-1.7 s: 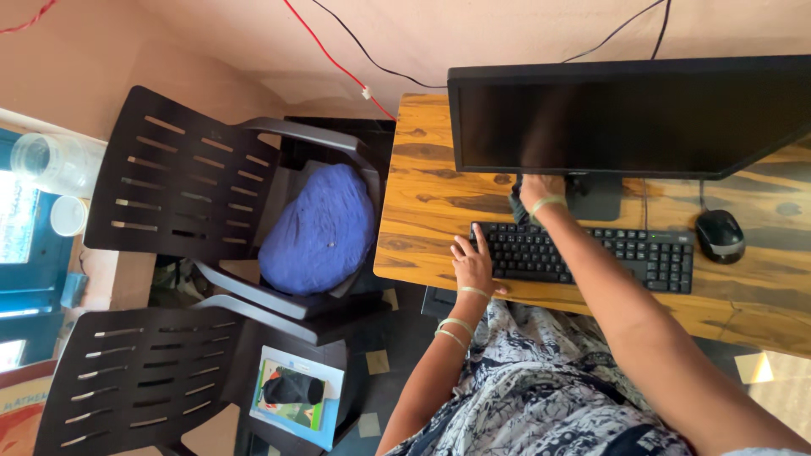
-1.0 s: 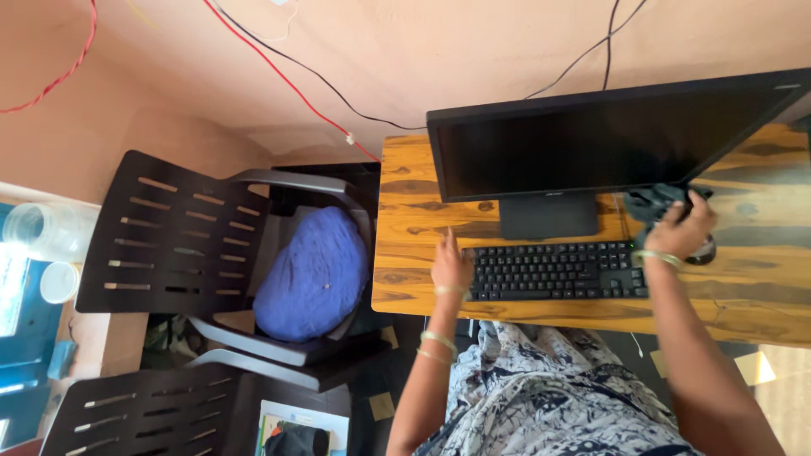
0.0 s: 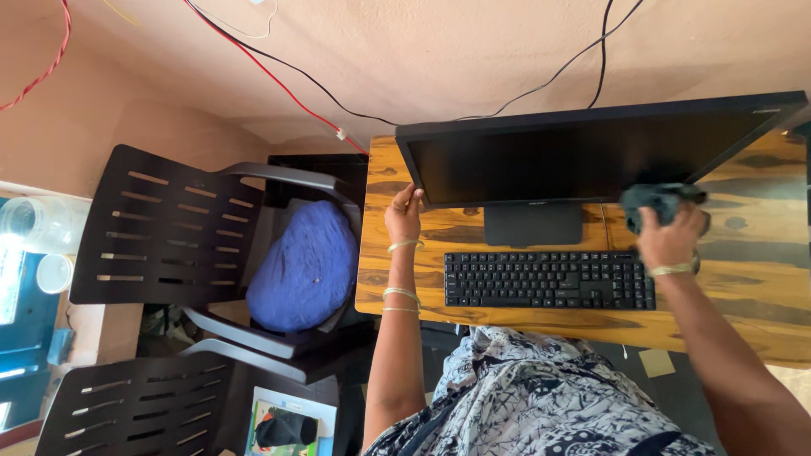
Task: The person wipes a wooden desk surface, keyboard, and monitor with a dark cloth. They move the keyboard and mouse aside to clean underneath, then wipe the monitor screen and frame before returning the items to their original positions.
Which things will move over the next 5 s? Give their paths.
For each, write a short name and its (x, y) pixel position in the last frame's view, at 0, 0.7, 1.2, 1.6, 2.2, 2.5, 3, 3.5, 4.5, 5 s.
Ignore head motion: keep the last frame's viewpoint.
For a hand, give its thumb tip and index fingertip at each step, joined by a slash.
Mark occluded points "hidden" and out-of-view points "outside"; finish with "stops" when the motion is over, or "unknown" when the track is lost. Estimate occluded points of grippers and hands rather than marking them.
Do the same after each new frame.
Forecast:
dark cloth: (659, 203) (519, 212) (511, 206) (430, 211) (605, 221) (592, 228) (579, 242) (585, 213) (535, 148) (473, 167)
black computer monitor: (577, 155) (572, 152) (561, 149) (554, 149) (571, 142) stops
left hand: (421, 191)/(415, 186) (412, 207)/(413, 183) (412, 216)/(413, 184) (412, 211)/(413, 181) (419, 203)/(411, 190) (523, 227)/(522, 215) (487, 197)/(498, 202) (514, 181)/(507, 169) (394, 144)/(405, 125) (364, 154)/(408, 130)
right hand: (630, 205)/(660, 200) (532, 222)/(519, 217) (523, 217)/(507, 211) (450, 225)/(431, 220) (617, 211)/(621, 183) (611, 226)/(619, 212) (666, 217)/(654, 218) (600, 208)/(616, 178) (487, 145)/(466, 112) (432, 184)/(411, 161)

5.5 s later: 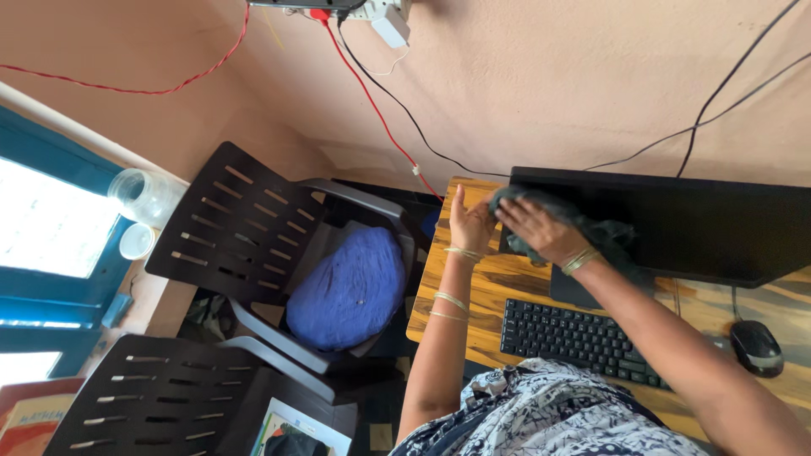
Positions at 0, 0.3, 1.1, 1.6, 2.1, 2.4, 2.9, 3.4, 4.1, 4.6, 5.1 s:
dark cloth: (566, 224) (586, 271) (737, 256) (567, 256) (695, 280) (725, 246) (589, 271) (783, 271) outside (574, 263) outside
left hand: (459, 187)/(509, 186) (500, 194)/(509, 183) (511, 192)/(518, 193) (508, 193)/(514, 189) (504, 194)/(508, 186) (505, 193)/(510, 187) (506, 189)/(512, 188) (510, 193)/(514, 188) (513, 194)/(519, 192) (513, 195)/(517, 188) (503, 196)/(507, 187)
right hand: (526, 221)/(499, 212) (535, 267)/(510, 254) (716, 243)/(794, 232) (536, 257)/(541, 233) (685, 292)/(678, 278) (671, 239)/(716, 222) (547, 265)/(524, 246) (776, 276)/(778, 267) outside (541, 267)/(508, 252) (810, 325)/(785, 293)

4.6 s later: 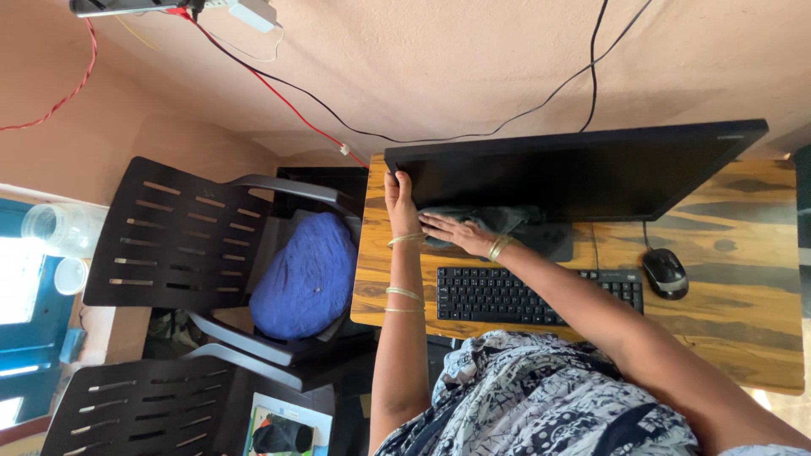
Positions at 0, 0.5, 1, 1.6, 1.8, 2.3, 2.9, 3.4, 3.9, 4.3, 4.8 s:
dark cloth: (488, 222) (736, 216) (746, 261) (751, 242) (750, 233) (604, 196) (528, 230) (469, 192) (444, 171) (509, 175) (521, 217)
black computer monitor: (555, 177) (546, 175) (579, 170) (554, 199) (512, 206) (427, 214) (364, 225) (347, 237) (350, 240) (351, 229) (360, 224)
left hand: (401, 171)/(406, 163) (392, 175)/(396, 163) (560, 159)/(535, 128) (549, 199)/(531, 177) (468, 203)/(447, 190) (371, 224)/(354, 225) (298, 237)/(282, 234) (266, 247)/(260, 240) (271, 244)/(262, 237) (275, 235)/(267, 232) (292, 220)/(279, 218)
right hand: (460, 231)/(424, 224) (702, 237)/(678, 212) (722, 249)/(773, 214) (721, 231)/(743, 205) (725, 224)/(741, 195) (611, 205)/(613, 175) (486, 265)/(459, 260) (423, 210)/(409, 196) (399, 186)/(383, 175) (474, 185)/(464, 161) (481, 228)/(468, 210)

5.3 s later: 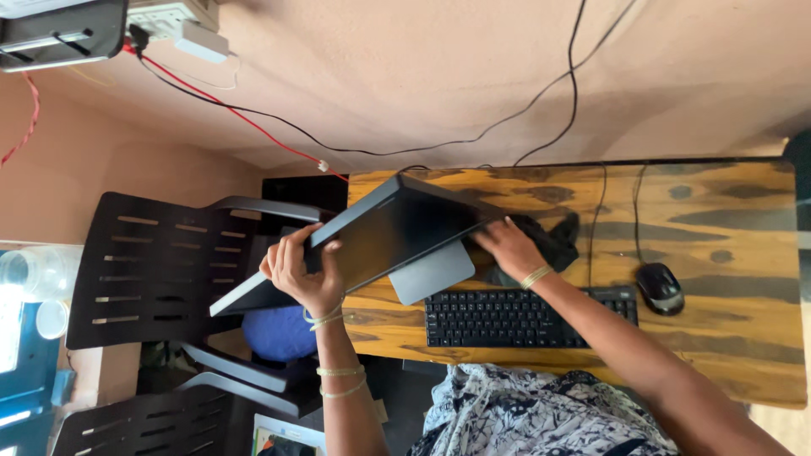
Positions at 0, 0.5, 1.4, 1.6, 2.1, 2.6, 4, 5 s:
dark cloth: (539, 243) (685, 155) (762, 315) (760, 311) (763, 309) (761, 310) (629, 302) (752, 340)
black computer monitor: (374, 243) (402, 230) (519, 208) (533, 208) (523, 207) stops
black keyboard: (530, 318) (530, 318) (530, 318) (530, 318) (530, 318) (534, 328) (496, 329) (502, 327)
left hand: (337, 234)/(321, 232) (425, 198)/(401, 193) (600, 178)/(580, 168) (617, 178)/(592, 168) (638, 218)/(630, 196) (626, 377)/(654, 312) (561, 373)/(589, 307) (665, 312)/(699, 309)
right hand: (505, 237)/(485, 219) (712, 170)/(711, 139) (778, 311)/(781, 286) (761, 300)/(764, 276) (749, 304)/(758, 279) (749, 305)/(760, 281) (635, 297)/(629, 271) (739, 369)/(745, 344)

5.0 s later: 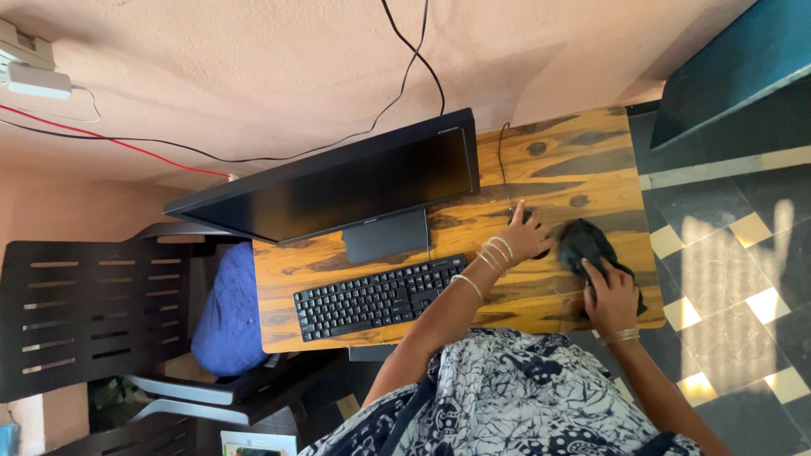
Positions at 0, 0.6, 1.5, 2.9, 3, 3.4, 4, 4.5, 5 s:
dark cloth: (590, 256) (506, 167) (551, 204) (572, 252) (582, 231) (585, 122) (623, 208) (505, 301) (536, 315)
black wired mouse: (533, 234) (517, 207) (508, 248) (501, 249) stops
left hand: (529, 249)/(555, 239) (518, 229)/(543, 206) (513, 265)/(531, 253) (496, 291)/(484, 213) (490, 290)/(483, 214) (488, 285)/(483, 211) (460, 302)/(420, 247) (386, 387)/(320, 358) (355, 363)/(300, 348)
right hand: (586, 284)/(585, 260) (477, 192)/(475, 175) (551, 223)/(541, 198) (558, 274)/(555, 251) (558, 244)/(557, 222) (551, 145)/(562, 114) (587, 217)/(600, 188) (482, 320)/(484, 296) (513, 323)/(512, 309)

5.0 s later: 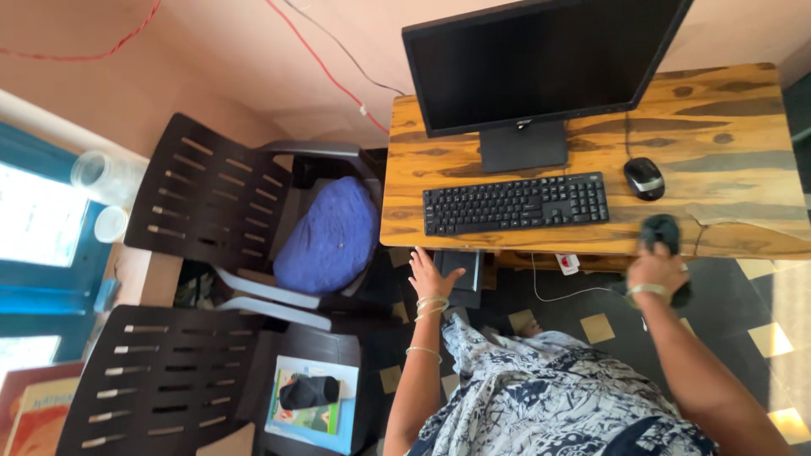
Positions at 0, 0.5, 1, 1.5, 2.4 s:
dark cloth: (661, 248) (676, 245) (699, 226) (735, 222) (688, 76)
black computer monitor: (539, 63) (539, 63) (539, 63) (539, 63) (563, 54)
black keyboard: (514, 204) (520, 205) (567, 195) (596, 188) (596, 188)
black wired mouse: (644, 179) (652, 177) (702, 164) (731, 159) (724, 129)
left hand: (464, 270)/(415, 246) (464, 245)/(417, 216) (492, 229)/(462, 198) (496, 188)/(470, 182) (425, 112)/(421, 119)
right hand: (634, 254)/(634, 244) (645, 196)/(696, 184) (681, 182)/(720, 190) (725, 177)/(756, 179) (687, 34)/(697, 28)

